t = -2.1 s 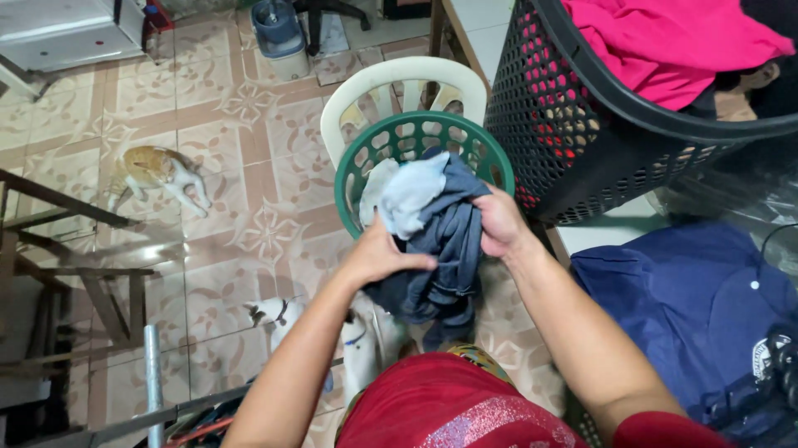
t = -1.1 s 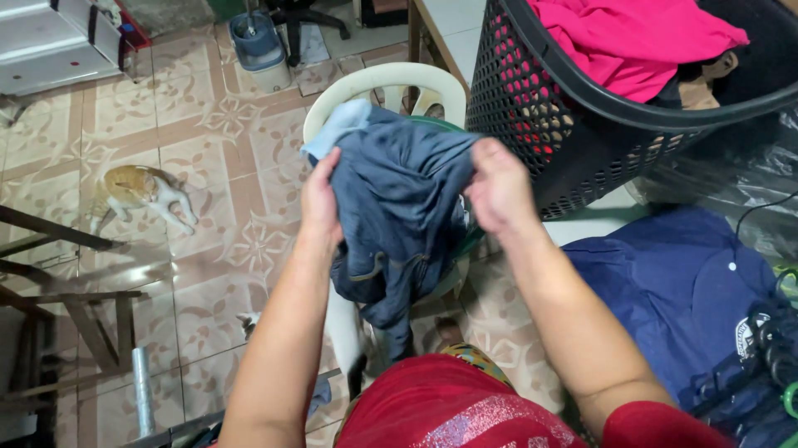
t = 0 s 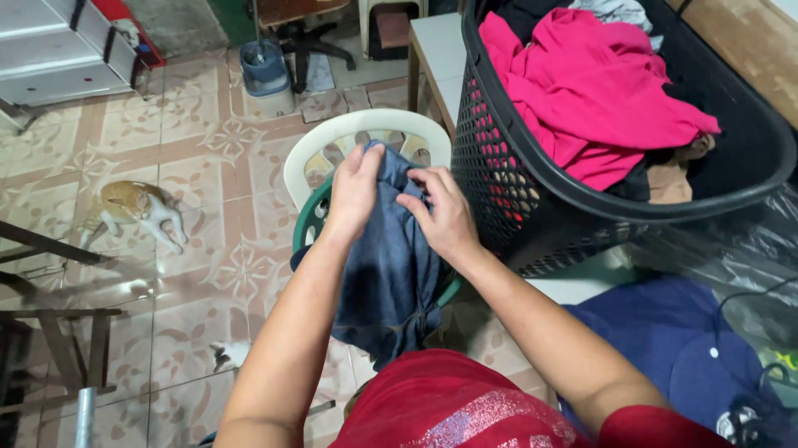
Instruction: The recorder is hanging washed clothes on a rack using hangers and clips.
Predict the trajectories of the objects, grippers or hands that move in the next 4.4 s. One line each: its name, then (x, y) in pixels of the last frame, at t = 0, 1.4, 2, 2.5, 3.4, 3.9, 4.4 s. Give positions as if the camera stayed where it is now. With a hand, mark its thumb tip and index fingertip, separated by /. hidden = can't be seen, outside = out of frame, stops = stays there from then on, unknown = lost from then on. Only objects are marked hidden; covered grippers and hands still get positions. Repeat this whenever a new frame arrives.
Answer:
blue denim jeans: (384, 261) (387, 267) (381, 259) (389, 239) (376, 250) (387, 264) (391, 251)
left hand: (381, 151)/(383, 160) (387, 218)/(378, 192) (384, 202)/(361, 203) (338, 129)/(351, 142) (302, 165)/(319, 162) (367, 166)/(377, 163) (349, 162)/(332, 170)
right hand: (400, 199)/(410, 174) (410, 198)/(411, 191) (382, 156)/(387, 162) (401, 157)/(408, 146) (430, 165)/(416, 145) (398, 204)/(394, 192) (417, 160)/(413, 154)

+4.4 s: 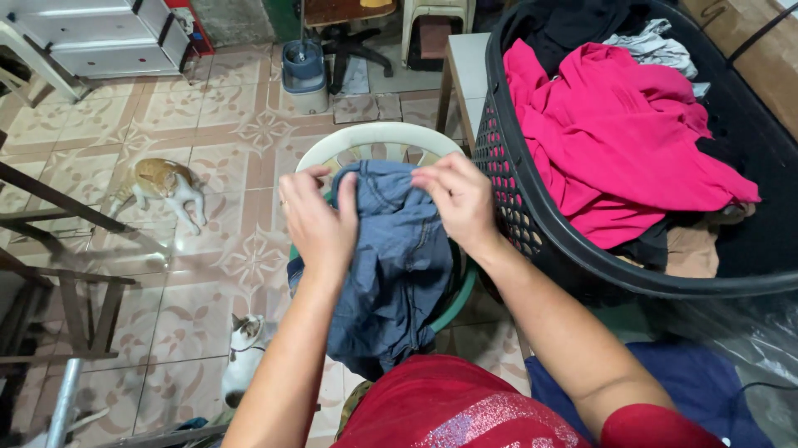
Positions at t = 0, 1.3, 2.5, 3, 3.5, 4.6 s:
blue denim jeans: (380, 268) (357, 265) (340, 300) (348, 294) (379, 274) (353, 289)
left hand: (350, 172)/(333, 179) (376, 139)/(366, 140) (340, 202)/(341, 212) (359, 246)/(360, 218) (330, 247)/(328, 245) (335, 216)/(344, 218)
right hand: (419, 179)/(417, 173) (377, 218)/(386, 178) (362, 237)/(368, 234) (380, 216)/(390, 221) (524, 199)/(518, 209) (422, 245)/(400, 233)

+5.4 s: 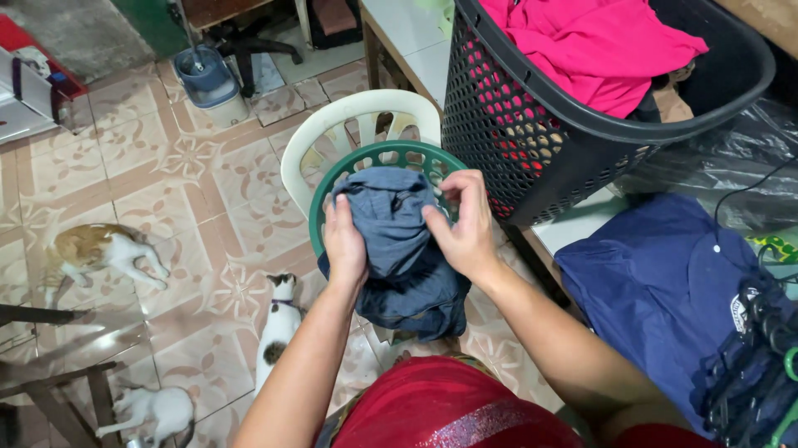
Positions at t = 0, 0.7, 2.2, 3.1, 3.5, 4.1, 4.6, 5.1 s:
blue denim jeans: (399, 255) (413, 254) (421, 241) (412, 256) (407, 262) (410, 278) (407, 267) (419, 245)
left hand: (337, 196)/(341, 184) (430, 240)/(390, 201) (371, 241)/(351, 201) (384, 187)/(374, 204) (379, 186)/(369, 202) (429, 231)/(426, 232) (349, 272)/(335, 270) (342, 265)/(344, 263)
right hand: (428, 207)/(445, 185) (450, 170)/(450, 174) (508, 127)/(510, 110) (460, 196)/(447, 190) (421, 242)/(421, 211) (452, 231)/(453, 203) (431, 270)/(447, 207) (499, 185)/(491, 176)

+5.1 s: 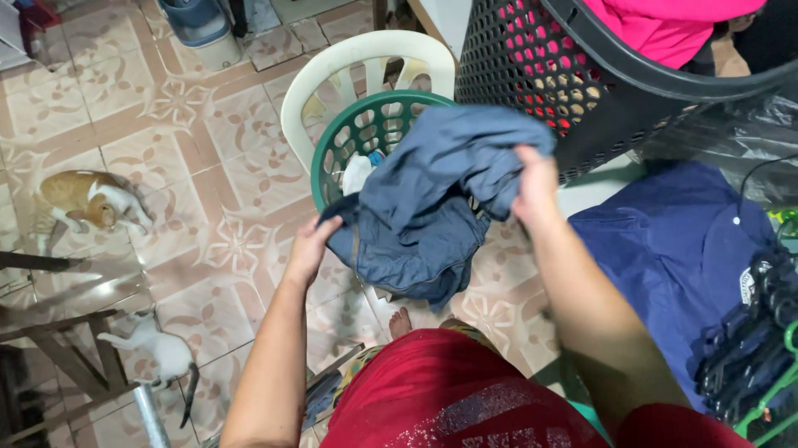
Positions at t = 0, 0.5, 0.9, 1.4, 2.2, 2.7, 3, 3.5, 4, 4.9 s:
blue denim jeans: (424, 205) (466, 220) (565, 246) (701, 333) outside outside (683, 423) (705, 431) outside (646, 401)
green plastic hanger: (776, 392) (776, 392) (776, 392) (776, 392) (778, 399) outside (782, 385) (688, 397) (663, 387) (721, 360)
left hand: (342, 223)/(343, 220) (454, 208)/(467, 181) (572, 242)/(594, 202) outside (793, 405)/(764, 413) (738, 356)/(726, 363) (729, 337)/(716, 341) (746, 373)/(744, 362) (772, 438)/(773, 422) (525, 290)/(522, 265)
right hand: (516, 143)/(507, 133) (460, 283)/(469, 219) (631, 220)/(616, 194) (724, 308)/(693, 293) (762, 382)/outside outside outside outside/(779, 430) (680, 400)/(680, 394) outside

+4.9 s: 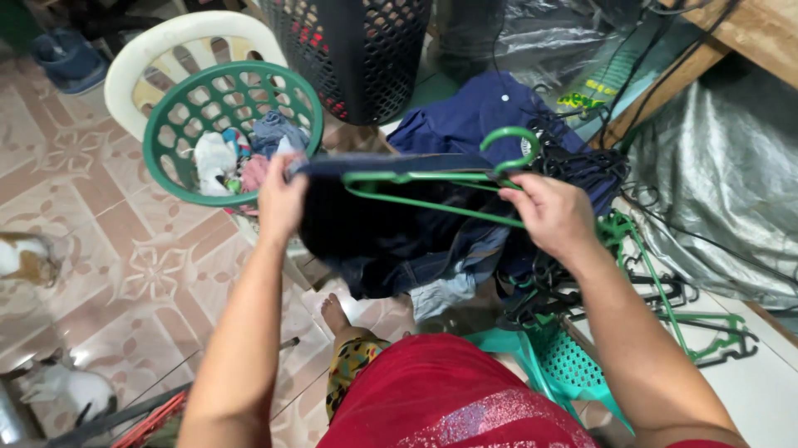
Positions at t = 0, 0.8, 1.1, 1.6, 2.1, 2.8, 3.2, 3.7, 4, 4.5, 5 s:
blue denim jeans: (399, 230) (323, 166) (349, 174) (375, 210) (382, 206) (350, 247) (307, 255) (272, 248) (262, 239) (176, 201) outside
green plastic hanger: (474, 194) (390, 173) (390, 160) (387, 155) (374, 152) (361, 178) (316, 188) (236, 177) (232, 171) (103, 119) outside
left hand: (301, 175)/(297, 156) (409, 252)/(386, 219) (470, 294)/(449, 277) (394, 226)/(393, 222) (313, 170)/(273, 141) (269, 202)/(244, 192) (225, 221)/(197, 212) (134, 234)/(112, 237) (109, 228)/(93, 228) outside outside
right hand: (510, 187)/(511, 179) (405, 178)/(405, 160) (392, 152)/(394, 141) (394, 164)/(392, 149) (407, 164)/(399, 144) (430, 179)/(423, 145) (417, 178)/(401, 159) (380, 157)/(361, 130) (351, 148)/(338, 127) (250, 78)/(231, 55) (62, 49)/(59, 21)

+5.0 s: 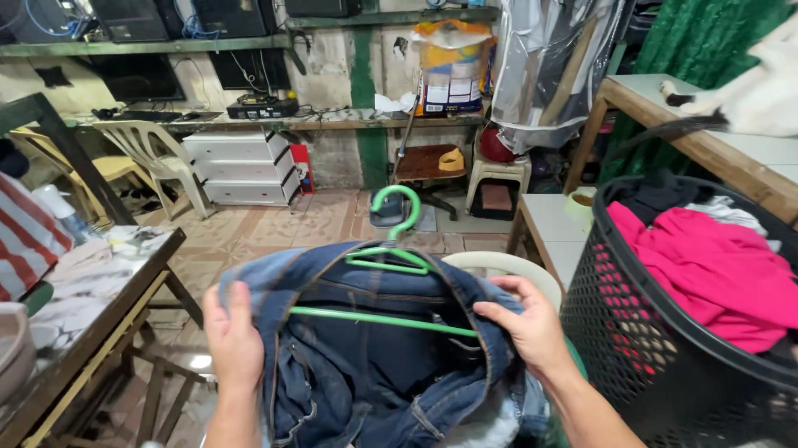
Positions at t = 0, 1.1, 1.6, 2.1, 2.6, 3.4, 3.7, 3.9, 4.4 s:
blue denim jeans: (372, 355) (338, 199) (308, 122) (308, 92) (334, 65) (355, 20) (358, 2) outside outside
green plastic hanger: (384, 284) (357, 120) (318, 52) (321, 16) outside outside outside outside outside
left hand: (239, 286)/(244, 280) (228, 132)/(217, 109) (226, 67)/(222, 54) (239, 30)/outside (270, 9)/outside outside outside outside outside
right hand: (482, 306)/(487, 283) (450, 147)/(441, 133) (411, 82)/(407, 65) (398, 42)/(401, 36) (417, 11)/(418, 7) outside outside outside outside

